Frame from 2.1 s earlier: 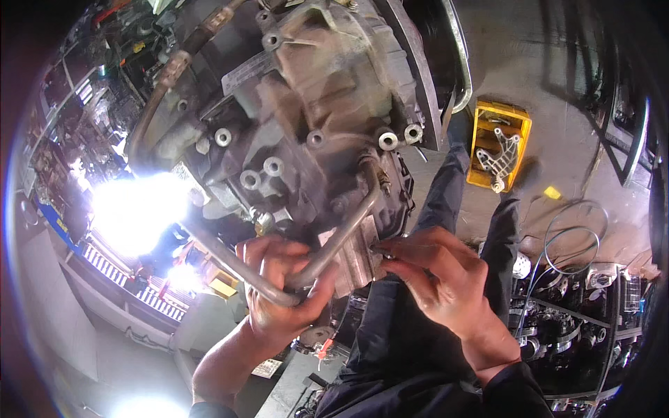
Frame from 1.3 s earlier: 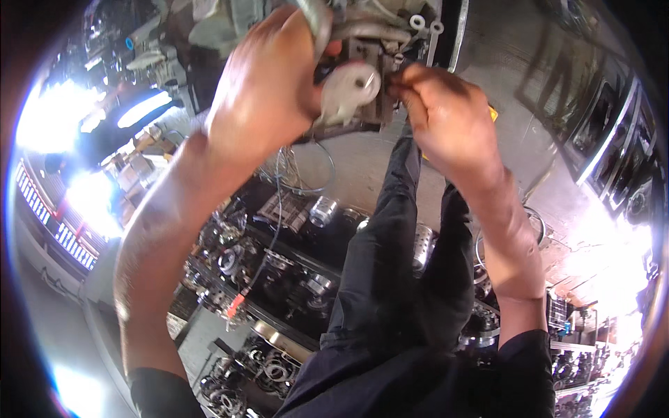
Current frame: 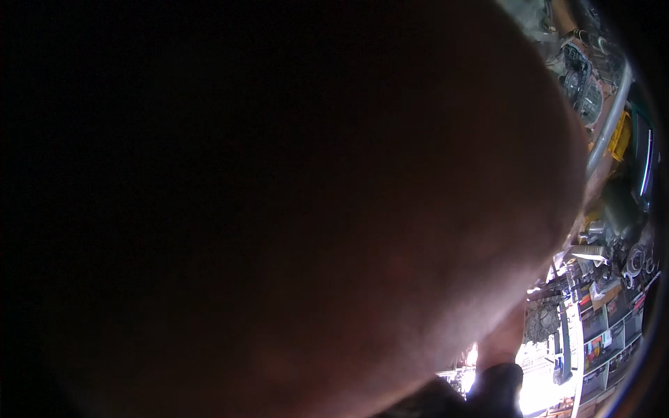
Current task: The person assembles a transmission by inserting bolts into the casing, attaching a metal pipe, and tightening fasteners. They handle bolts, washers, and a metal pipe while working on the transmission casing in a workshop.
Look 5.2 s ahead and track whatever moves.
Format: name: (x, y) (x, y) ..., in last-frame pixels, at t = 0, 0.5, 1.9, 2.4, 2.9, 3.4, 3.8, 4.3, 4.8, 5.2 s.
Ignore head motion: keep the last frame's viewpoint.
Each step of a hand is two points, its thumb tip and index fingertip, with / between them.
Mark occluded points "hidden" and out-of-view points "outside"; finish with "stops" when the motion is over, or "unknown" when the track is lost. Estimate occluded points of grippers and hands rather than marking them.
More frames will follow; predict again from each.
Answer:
bent metal pipe with mounting bracket: (606, 136) (591, 147) (579, 119) (567, 110) (564, 116) (574, 105) (514, 115) (459, 105) (474, 135) (461, 116)
left hand: (449, 188)/(457, 164) (453, 192)/(463, 167) (507, 164)/(519, 147) (503, 188)/(507, 169) (519, 181)/(515, 164) (534, 187)/(544, 161) (438, 195)/(452, 195) (472, 145)/(503, 220) (459, 166)/(495, 228) (444, 168)/(464, 199)
right hand: (507, 203)/(509, 195) (493, 191)/(491, 191) (490, 180)/(486, 157) (470, 178)/(470, 157) (508, 168)/(491, 142) (498, 154)/(492, 132) (478, 146)/(469, 132) (490, 153)/(499, 137) (522, 201)/(537, 203) (485, 148)/(508, 177)

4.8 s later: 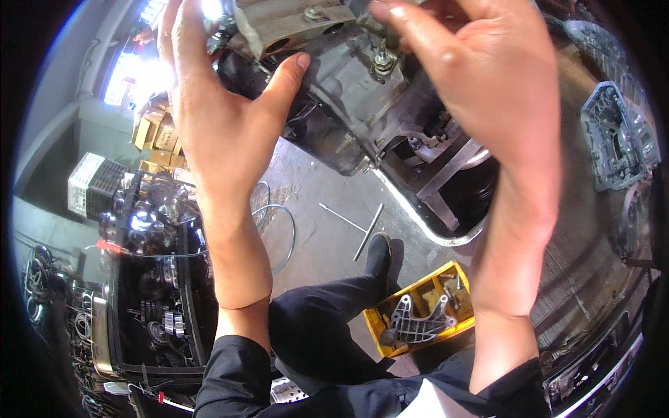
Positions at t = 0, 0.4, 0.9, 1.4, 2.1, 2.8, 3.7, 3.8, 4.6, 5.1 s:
bent metal pipe with mounting bracket: (298, 19) (289, 21) outside outside outside outside hidden hidden outside hidden
left hand: (295, 59)/outside (291, 84)/(224, 22) (288, 66)/(244, 21) (281, 74)/(251, 36) (236, 5)/outside outside (276, 9)/(279, 3) (280, 26)/(283, 18) (283, 5)/outside (284, 28)/(290, 17)
right hand: outside (342, 33)/outside (345, 25)/outside (365, 36)/outside (384, 47)/(358, 1) (404, 25)/(390, 7) (383, 4)/outside (384, 1)/outside outside/(367, 16) outside/(384, 18)

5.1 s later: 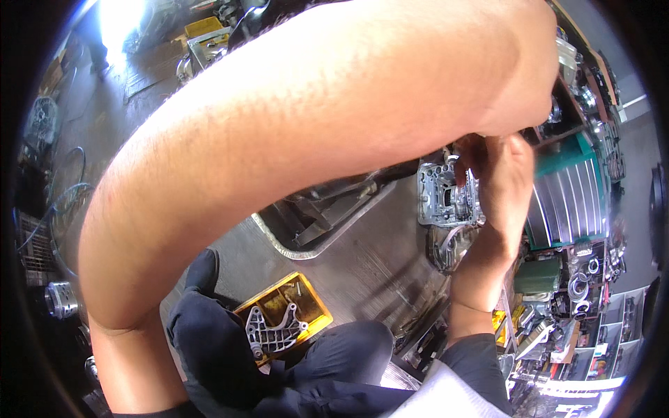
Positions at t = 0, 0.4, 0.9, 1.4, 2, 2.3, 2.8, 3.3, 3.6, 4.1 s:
bent metal pipe with mounting bracket: (566, 61) (518, 85) (473, 110) (477, 99) (467, 100) (471, 98) (500, 81) (501, 78) (556, 44) hidden
left hand: (470, 103)/(459, 80) (484, 105)/(475, 85) (515, 83)/(506, 65) (503, 101)/(496, 83) (501, 99)/(496, 82) (492, 96)/(488, 77) (538, 73)/(517, 36) (530, 72)/(512, 36) (494, 101)/(486, 55) outside
right hand: (487, 105)/(463, 126) (480, 119)/(473, 117) (476, 101)/(456, 150) (489, 121)/(490, 109) (498, 87)/(468, 118) (488, 104)/(471, 128) (479, 120)/(484, 113) (470, 110)/(470, 121) (479, 136)/(466, 145) unknown

